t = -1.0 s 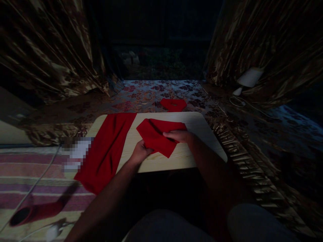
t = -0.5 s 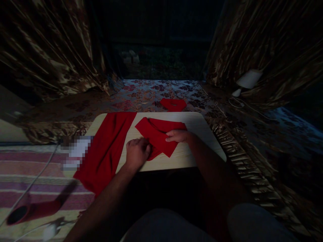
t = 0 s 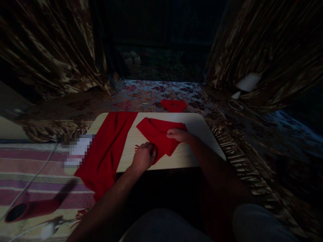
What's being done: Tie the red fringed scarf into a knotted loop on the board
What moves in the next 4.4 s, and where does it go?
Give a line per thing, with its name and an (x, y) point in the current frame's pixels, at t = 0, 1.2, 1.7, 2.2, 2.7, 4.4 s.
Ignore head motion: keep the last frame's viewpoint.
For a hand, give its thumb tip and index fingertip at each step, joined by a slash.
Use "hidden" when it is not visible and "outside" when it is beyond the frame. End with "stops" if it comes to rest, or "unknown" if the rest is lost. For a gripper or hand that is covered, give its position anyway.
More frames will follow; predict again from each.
red fringed scarf: (159, 136) (160, 137) (164, 136) (167, 135) (159, 130) (163, 136)
left hand: (154, 150)/(155, 146) (155, 158)/(155, 150) (168, 140)/(167, 131) (166, 134)/(164, 134) (180, 145)/(180, 135) (151, 127)/(151, 126)
right hand: (165, 137)/(166, 137) (172, 138)/(173, 138) (176, 130)/(177, 131) (178, 123)/(179, 121) (175, 123)/(177, 121) (178, 124)/(179, 123)

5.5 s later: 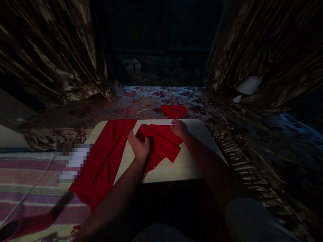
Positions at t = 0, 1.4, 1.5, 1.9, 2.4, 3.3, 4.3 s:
red fringed scarf: (161, 143) (164, 137) (168, 138) (166, 138) (163, 146) stops
left hand: (150, 137)/(145, 129) (170, 144)/(169, 135) (170, 145)/(169, 136) (172, 148)/(170, 139) (152, 136)/(150, 127) (151, 140)/(154, 133) (154, 148)/(155, 141)
right hand: (172, 125)/(172, 123) (169, 124)/(170, 119) (172, 127)/(173, 121) (172, 135)/(172, 127) (176, 138)/(176, 129) (175, 146)/(175, 148) (168, 157)/(167, 158)

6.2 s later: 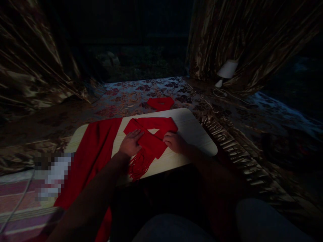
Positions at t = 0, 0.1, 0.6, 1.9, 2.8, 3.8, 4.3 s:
left hand: (141, 145)/(143, 132) (141, 144)/(143, 132) (142, 144)/(144, 133) (140, 139)/(143, 131) (41, 185)/(35, 187) (122, 177)/(130, 168) (122, 183)/(132, 172)
right hand: (166, 141)/(163, 144) (166, 141)/(165, 144) (173, 125)/(174, 123) (165, 128)/(166, 121) unknown

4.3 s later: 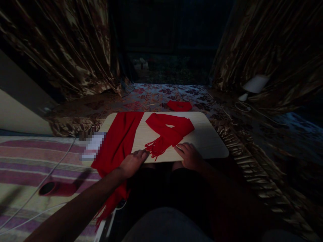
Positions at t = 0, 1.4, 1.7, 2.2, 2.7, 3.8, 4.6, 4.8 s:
left hand: (139, 159)/(148, 154) (141, 162)/(151, 157) (147, 161)/(151, 153) (167, 142)/(166, 129) (167, 140)/(164, 130) (160, 136)/(161, 131) (160, 138)/(161, 132) (161, 139)/(161, 132)
right hand: (183, 159)/(174, 147) (185, 159)/(176, 148) (184, 148)/(182, 142) (182, 126)/(181, 119) (182, 125)/(181, 119) (181, 124)/(181, 119) (183, 123)/(186, 118) (183, 123)/(186, 118)

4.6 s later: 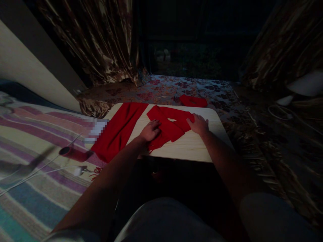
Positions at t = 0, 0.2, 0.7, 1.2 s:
left hand: (159, 130)/(161, 124) (160, 130)/(161, 124) (175, 137)/(175, 126) (185, 137)/(189, 132)

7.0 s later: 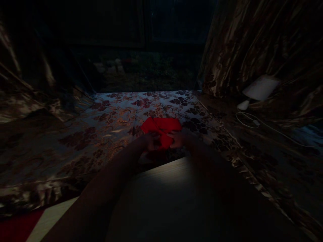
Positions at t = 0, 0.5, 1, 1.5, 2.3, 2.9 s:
red fringed scarf: (18, 229) (18, 229) (18, 229) (18, 229) (45, 239) (44, 238)
right hand: (172, 147)/(168, 135) (147, 192)/(151, 166) outside outside outside outside

